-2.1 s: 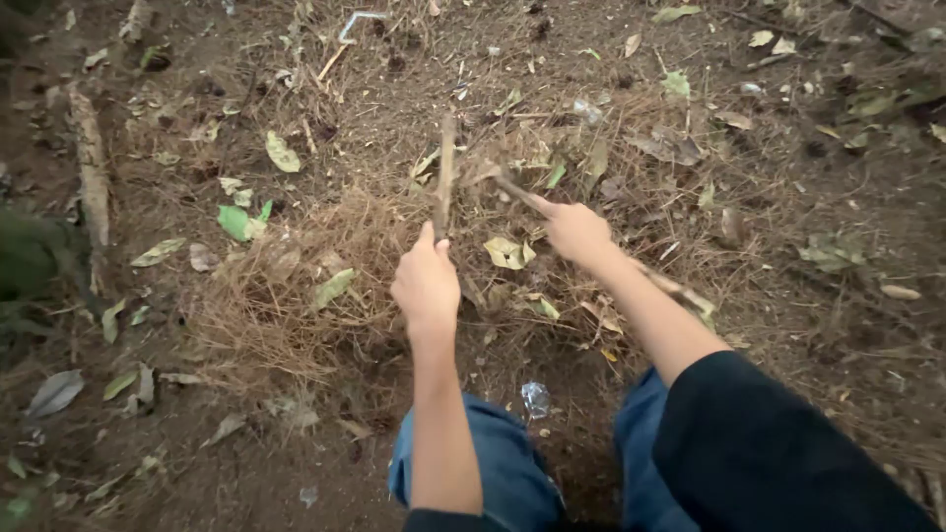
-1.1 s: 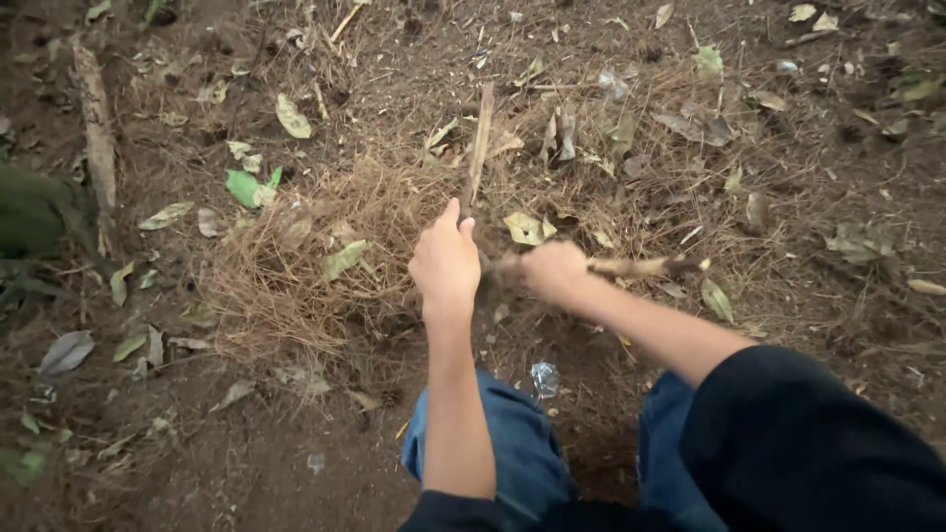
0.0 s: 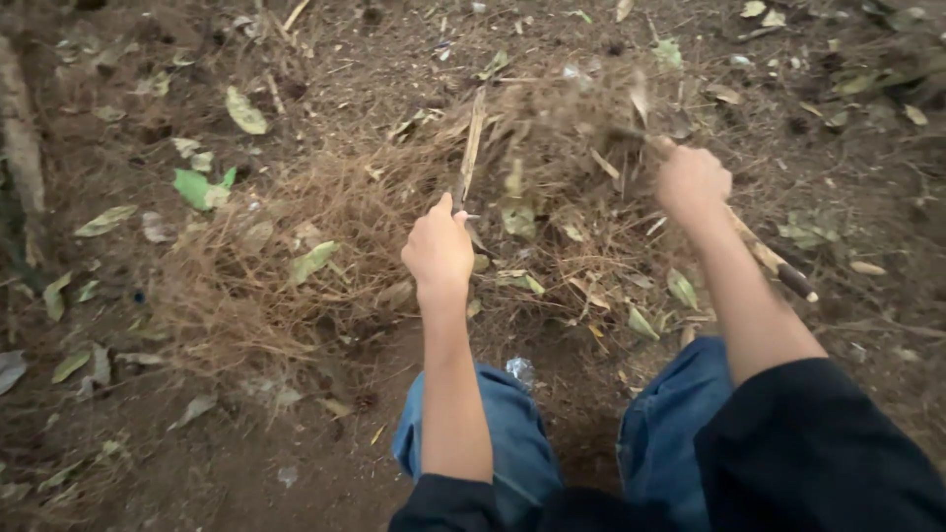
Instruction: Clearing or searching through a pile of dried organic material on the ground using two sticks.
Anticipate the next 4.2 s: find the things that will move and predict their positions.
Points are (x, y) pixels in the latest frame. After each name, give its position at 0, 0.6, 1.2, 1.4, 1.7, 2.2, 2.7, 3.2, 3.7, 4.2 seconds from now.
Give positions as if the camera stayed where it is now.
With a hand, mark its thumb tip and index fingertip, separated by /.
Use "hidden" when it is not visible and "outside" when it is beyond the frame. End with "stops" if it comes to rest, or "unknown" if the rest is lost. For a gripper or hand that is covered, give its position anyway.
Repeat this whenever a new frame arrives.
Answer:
short flat wooden stick: (470, 152) (510, 184) (511, 197) (503, 198) (482, 236) (450, 211) (457, 214) (450, 210) (461, 204) (441, 194)
long stick with patchy bark: (717, 211) (733, 218) (804, 190) (770, 148) (755, 107) (687, 171) (649, 213) (665, 252) (697, 250) (659, 167)
pile of dry pine needles and leaves: (436, 229) (461, 202) (467, 194) (449, 190) (459, 174) (474, 183) (451, 169) (435, 172) (416, 160) (405, 189)
left hand: (461, 214)/(445, 197) (493, 214)/(487, 212) (500, 226)/(491, 228) (503, 223)/(491, 226) (455, 274)/(448, 258) (426, 250)/(416, 235) (437, 250)/(426, 237) (427, 251)/(418, 236) (435, 245)/(429, 231) (417, 240)/(409, 226)
right hand: (673, 169)/(657, 146) (681, 182)/(684, 167) (709, 150)/(670, 122) (731, 108)/(740, 92) (748, 102)/(757, 96) (673, 163)/(673, 148) (631, 218)/(628, 189) (650, 256)/(641, 245) (694, 266)/(680, 250) (650, 167)/(647, 152)

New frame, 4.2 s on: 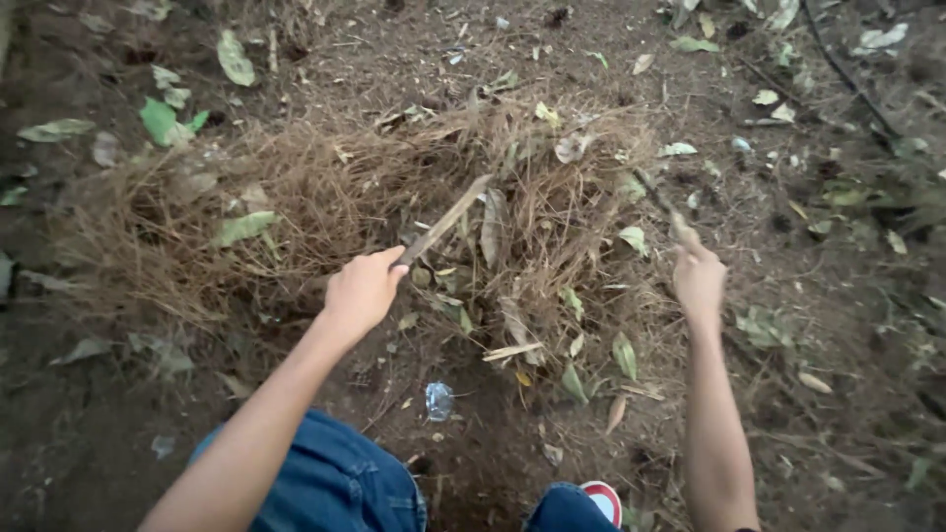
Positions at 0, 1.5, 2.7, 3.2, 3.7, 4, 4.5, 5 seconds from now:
short flat wooden stick: (443, 223) (470, 221) (463, 253) (456, 255) (411, 215) (281, 215) (213, 231) (420, 272)
long stick with patchy bark: (692, 248) (636, 272) (622, 317) (607, 294) (582, 266) (471, 213) (564, 258) (571, 317)
pile of dry pine needles and leaves: (406, 207) (381, 222) (375, 230) (365, 230) (340, 231) (308, 194) (324, 238) (375, 232)
left hand: (405, 269)/(400, 250) (456, 249)/(444, 251) (442, 286)/(436, 280) (430, 289)/(430, 272) (381, 271)/(381, 237) (276, 293)/(274, 248) (206, 305)/(196, 311) (380, 330)/(377, 298)
right hand: (682, 246)/(683, 228) (623, 264)/(624, 243) (612, 326)/(623, 290) (605, 321)/(614, 279) (578, 290)/(587, 240) (470, 236)/(457, 193) (555, 270)/(543, 254) (566, 328)/(562, 306)

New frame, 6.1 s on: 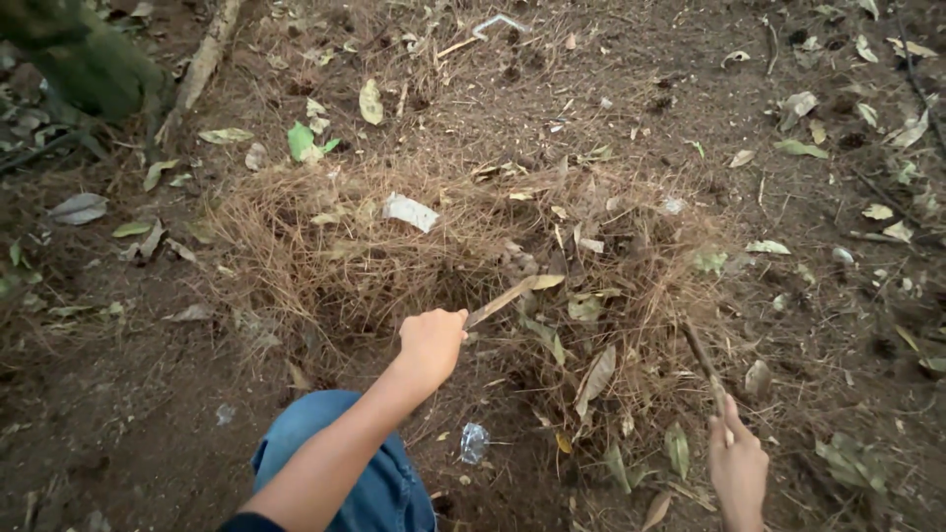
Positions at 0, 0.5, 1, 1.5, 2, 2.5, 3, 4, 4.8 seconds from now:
short flat wooden stick: (500, 301) (500, 305) (504, 294) (519, 309) (526, 307) (548, 290) (523, 273) (414, 210) (497, 224)
long stick with patchy bark: (724, 414) (716, 411) (714, 393) (649, 398) (659, 408) (697, 409) (702, 365) (697, 326) (742, 350)
pile of dry pine needles and leaves: (480, 266) (483, 263) (481, 263) (473, 254) (478, 255) (486, 255) (493, 251) (468, 266) (477, 264)
left hand: (465, 332)/(461, 317) (466, 338)/(464, 326) (474, 310)/(465, 320) (496, 337)/(487, 333) (501, 338)/(492, 335) (518, 336)/(513, 311) (501, 321)/(496, 285) (384, 278)/(381, 256) (469, 268)/(461, 250)
right hand: (715, 418)/(730, 398) (705, 416)/(722, 392) (706, 403)/(708, 374) (641, 402)/(648, 375) (649, 414)/(656, 384) (687, 421)/(706, 384) (695, 401)/(713, 363) (694, 330)/(693, 294) (736, 346)/(744, 325)

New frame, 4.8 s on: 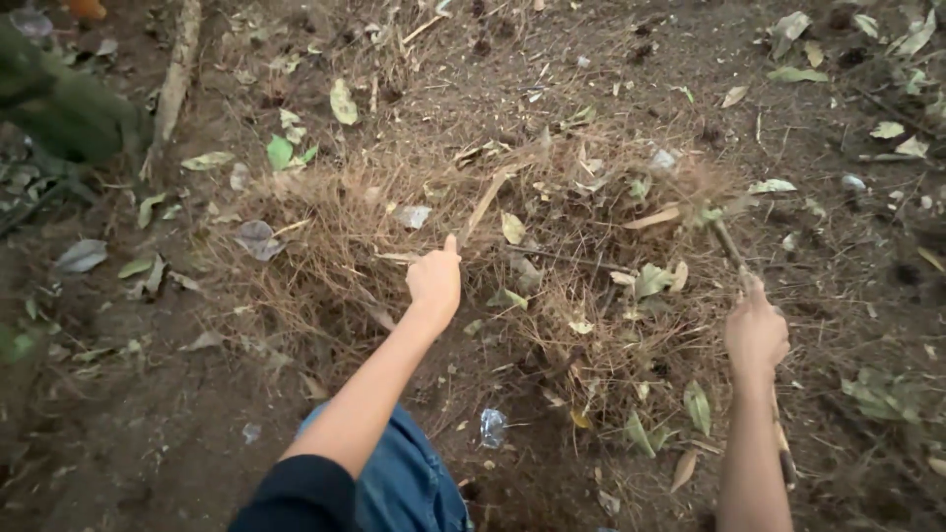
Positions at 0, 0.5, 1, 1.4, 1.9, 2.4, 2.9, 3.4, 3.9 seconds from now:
short flat wooden stick: (480, 207) (507, 240) (504, 250) (503, 263) (496, 247) (395, 199) (461, 267) (484, 236) (412, 245)
long stick with patchy bark: (754, 303) (658, 307) (652, 310) (646, 297) (585, 298) (704, 288) (657, 367) (610, 344) (776, 339)
pile of dry pine needles and leaves: (466, 251) (460, 247) (462, 237) (460, 223) (438, 221) (424, 231) (439, 232) (432, 223) (436, 236)
left hand: (457, 257)/(448, 239) (494, 272)/(485, 275) (493, 281)/(487, 283) (490, 287)/(485, 287) (481, 267)/(482, 249) (389, 243)/(379, 222) (444, 298)/(433, 298) (452, 286)/(452, 274) (389, 291)/(381, 285)
right hand: (747, 300)/(754, 277) (649, 291)/(652, 269) (641, 315)/(647, 291) (637, 313)/(645, 281) (575, 302)/(581, 264) (697, 302)/(711, 259) (646, 371)/(651, 333) (590, 337)/(596, 303) (763, 350)/(783, 315)

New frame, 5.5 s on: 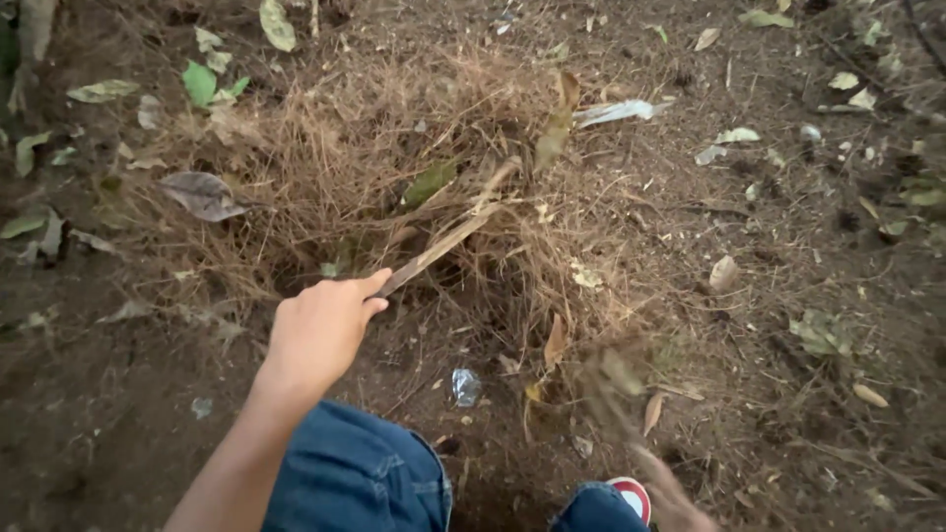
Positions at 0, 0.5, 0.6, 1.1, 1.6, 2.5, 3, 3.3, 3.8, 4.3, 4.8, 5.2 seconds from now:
short flat wooden stick: (435, 251) (434, 194) (411, 143) (410, 244) (409, 247) (376, 198) (402, 200) (397, 147) (419, 171) (392, 115) (541, 107) (612, 117)
long stick with patchy bark: hidden (598, 324) (572, 289) (693, 330) (594, 343) (601, 291) (613, 264) (560, 263) (505, 353) (595, 213) (504, 253) (662, 230)
pile of dry pine needles and leaves: hidden (411, 192) (403, 179) (399, 187) (411, 195) (400, 193) (400, 184) (396, 183) (356, 207) (316, 225) (269, 199) (312, 226)
left hand: (384, 305)/(387, 274) (381, 263)/(381, 229) (368, 235)/(364, 197) (366, 294)/(366, 271) (366, 289)/(364, 271) (342, 250)/(335, 242) (368, 248)/(361, 233) (359, 222)/(353, 193) (380, 227)/(369, 234) (370, 200)/(363, 173) (484, 176)/(487, 149) (557, 190)/(551, 142)

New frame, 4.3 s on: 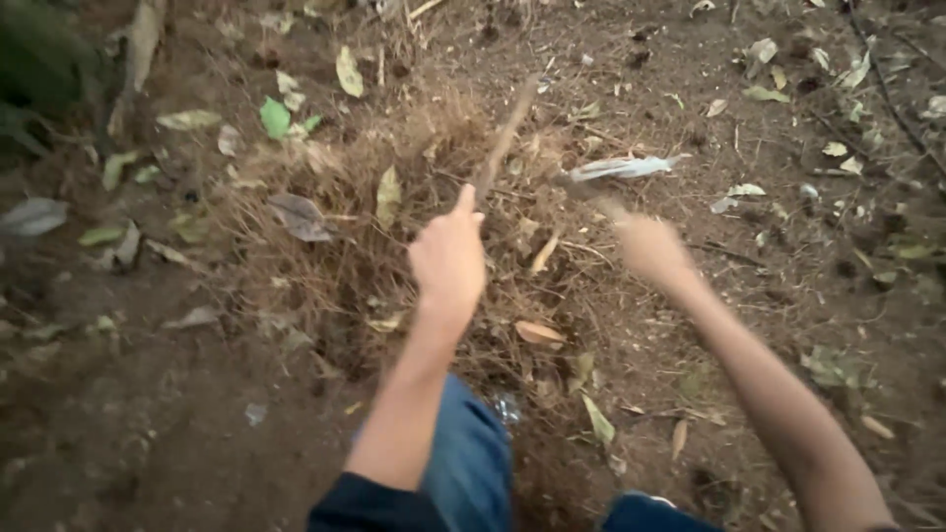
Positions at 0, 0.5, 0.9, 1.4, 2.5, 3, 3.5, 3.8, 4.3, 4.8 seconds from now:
short flat wooden stick: (503, 143) (633, 143) (694, 154) (675, 157) (605, 210) (538, 245) (540, 254) (544, 243) (554, 246) (560, 249)
long stick with patchy bark: (643, 236) (565, 268) (711, 250) (823, 234) (812, 172) (733, 275) (820, 327) (821, 294) (742, 299) (706, 339)
pile of dry pine needles and leaves: (399, 236) (366, 211) (419, 233) (446, 213) (446, 213) (446, 213) (471, 179) (494, 166) stops
left hand: (477, 213)/(468, 190) (580, 196)/(579, 175) (645, 210)/(640, 171) (629, 218)/(619, 195) (589, 292)/(567, 271) (514, 297)/(511, 278) (509, 301)/(509, 290) (515, 290)/(516, 283) (520, 294)/(518, 280) (530, 288)/(523, 281)
right hand: (620, 232)/(622, 245) (547, 253)/(543, 257) (634, 228)/(634, 220) (727, 207)/(737, 208) (726, 172)/(708, 158) (669, 264)/(643, 242) (753, 273)/(741, 260) (757, 283)/(750, 242) (719, 288)/(696, 258) (678, 311)/(679, 321)

